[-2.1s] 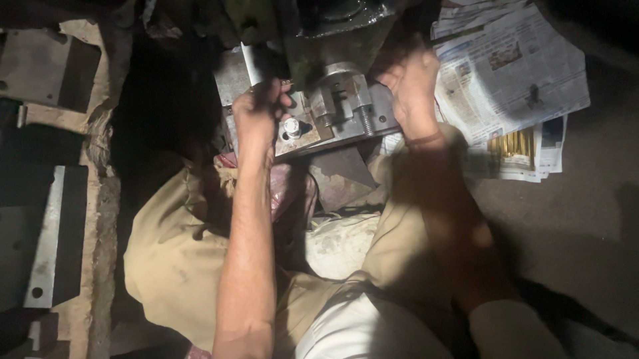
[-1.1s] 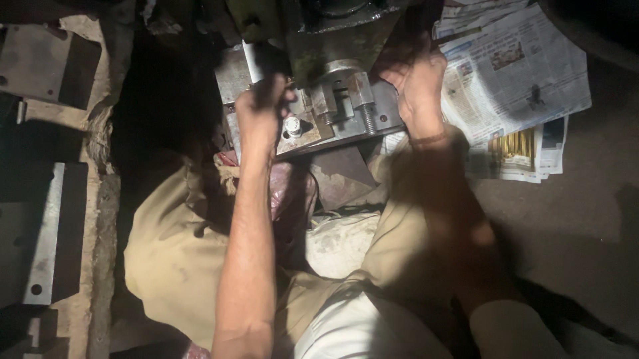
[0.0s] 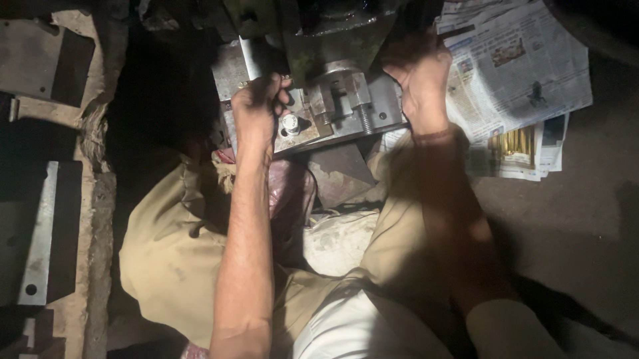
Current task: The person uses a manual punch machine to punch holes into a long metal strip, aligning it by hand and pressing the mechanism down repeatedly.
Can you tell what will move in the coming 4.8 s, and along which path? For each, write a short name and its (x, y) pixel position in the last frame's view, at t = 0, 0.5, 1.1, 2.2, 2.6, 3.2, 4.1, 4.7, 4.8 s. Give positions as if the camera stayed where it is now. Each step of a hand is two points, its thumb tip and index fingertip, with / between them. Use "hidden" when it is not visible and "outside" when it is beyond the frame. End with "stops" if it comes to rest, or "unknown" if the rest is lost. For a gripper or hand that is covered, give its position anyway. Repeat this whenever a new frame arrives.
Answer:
perforated brass strip: (393, 46) (390, 46) (389, 46) (285, 75) stops
right hand: (432, 42)/(422, 32) (427, 32)/(415, 42) (422, 31)/(412, 43) (424, 27)/(405, 39) (422, 27)/(406, 40) (428, 39)/(416, 32) (423, 27)/(404, 34) (424, 36)/(417, 25) (424, 34)/(413, 28)

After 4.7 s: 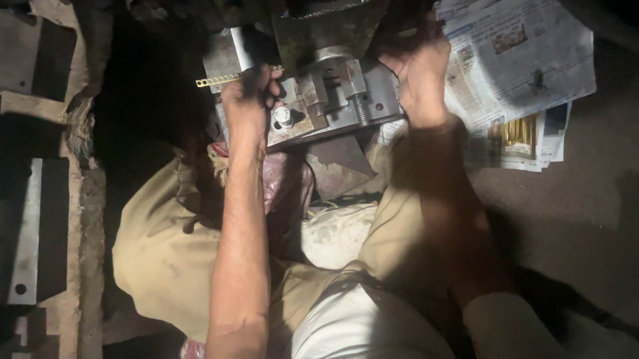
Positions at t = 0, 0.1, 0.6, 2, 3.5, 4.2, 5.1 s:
right hand: (424, 29)/(416, 16) (423, 26)/(412, 20) (422, 24)/(411, 33) (427, 26)/(415, 27) (424, 22)/(409, 27) (416, 23)/(405, 25) (416, 26)/(404, 30)

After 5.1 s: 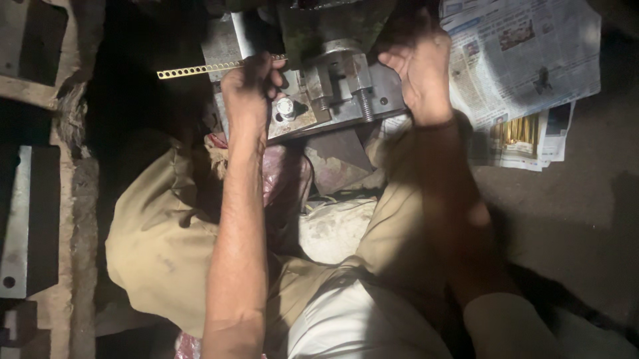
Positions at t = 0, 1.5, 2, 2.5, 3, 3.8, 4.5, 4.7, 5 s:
perforated brass strip: (276, 58) (261, 61) (257, 62) (240, 63) (241, 65) (235, 64) stops
right hand: (423, 17)/(410, 21) (416, 24)/(426, 27) (410, 21)/(408, 28) (408, 16)/(398, 26) (405, 19)/(400, 28) (398, 25)/(390, 50) (396, 34)/(398, 40) (399, 33)/(400, 38) (397, 30)/(390, 45)

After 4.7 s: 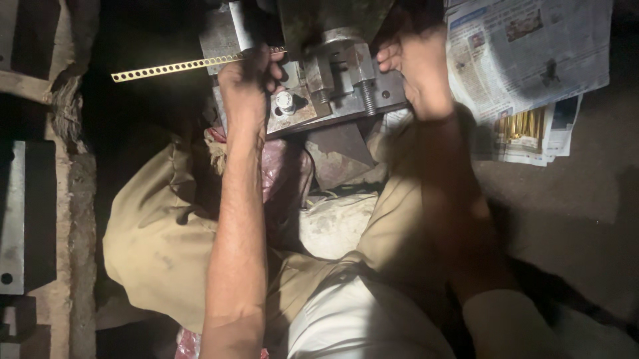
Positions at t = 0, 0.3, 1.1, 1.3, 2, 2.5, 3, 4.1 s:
perforated brass strip: (232, 59) (232, 59) (213, 55) (217, 52) (214, 55) (197, 63) (189, 63) (183, 65)
left hand: (263, 49)/(277, 63) (266, 53)/(278, 63) (261, 46)/(275, 57) (256, 45)/(271, 61) (250, 51)/(266, 62) (260, 56)/(273, 66) stops
right hand: (403, 26)/(404, 31) (400, 23)/(393, 39) (393, 28)/(389, 41) (395, 31)/(396, 32) (389, 38)/(391, 47) (382, 51)/(378, 54) (371, 59)/(366, 65) (368, 47)/(360, 47)

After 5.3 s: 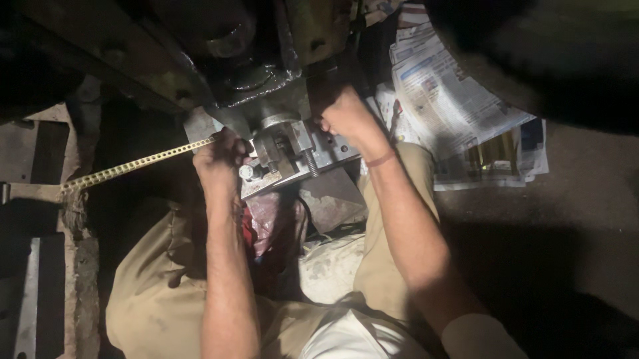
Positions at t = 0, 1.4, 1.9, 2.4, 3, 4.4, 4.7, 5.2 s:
perforated brass strip: (172, 153) (142, 159) (166, 151) (165, 156) (161, 152) hidden (148, 166) (146, 162)
left hand: (231, 133)/(240, 138) (201, 139)/(202, 134) (195, 142)/(200, 136) (191, 147)/(199, 147) (192, 148)/(201, 146) (190, 143)/(207, 139) (216, 149)/(230, 143) (208, 139)/(225, 135)
right hand: (323, 108)/(320, 114) (454, 113)/(445, 117) (483, 154)/(479, 153) (493, 133)/(492, 136) (481, 163)/(480, 163) (398, 304)/(394, 291) (371, 289)/(366, 277) (394, 280)/(392, 266)

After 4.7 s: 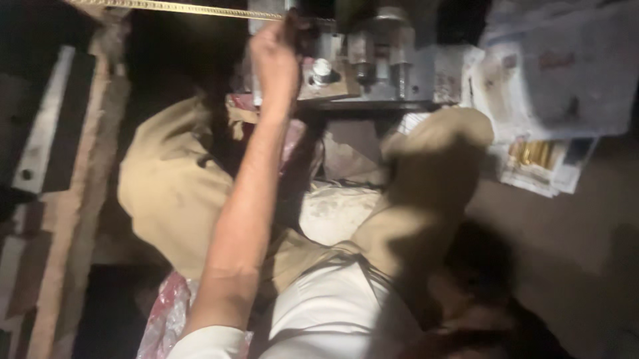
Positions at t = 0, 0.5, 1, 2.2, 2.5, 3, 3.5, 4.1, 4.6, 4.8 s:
plain brass strip: hidden hidden hidden (533, 179) (506, 189) (517, 198) (490, 189) (511, 68) (499, 71) (503, 70)
left hand: (284, 25)/(299, 26) (284, 7)/(299, 14) (267, 8)/(287, 20) outside (312, 170)/(312, 141) (338, 184)/(339, 181) (315, 147)/(316, 151) (299, 147)/(300, 150) stops
right hand: (378, 232)/(377, 220) (400, 232)/(403, 219) (490, 242)/(498, 224) (481, 154)/(477, 152) (402, 182)/(400, 177) (406, 187)/(408, 176) (457, 169)/(451, 162) (473, 39)/(457, 32) (469, 46)/(454, 43) (468, 44)/(453, 42)

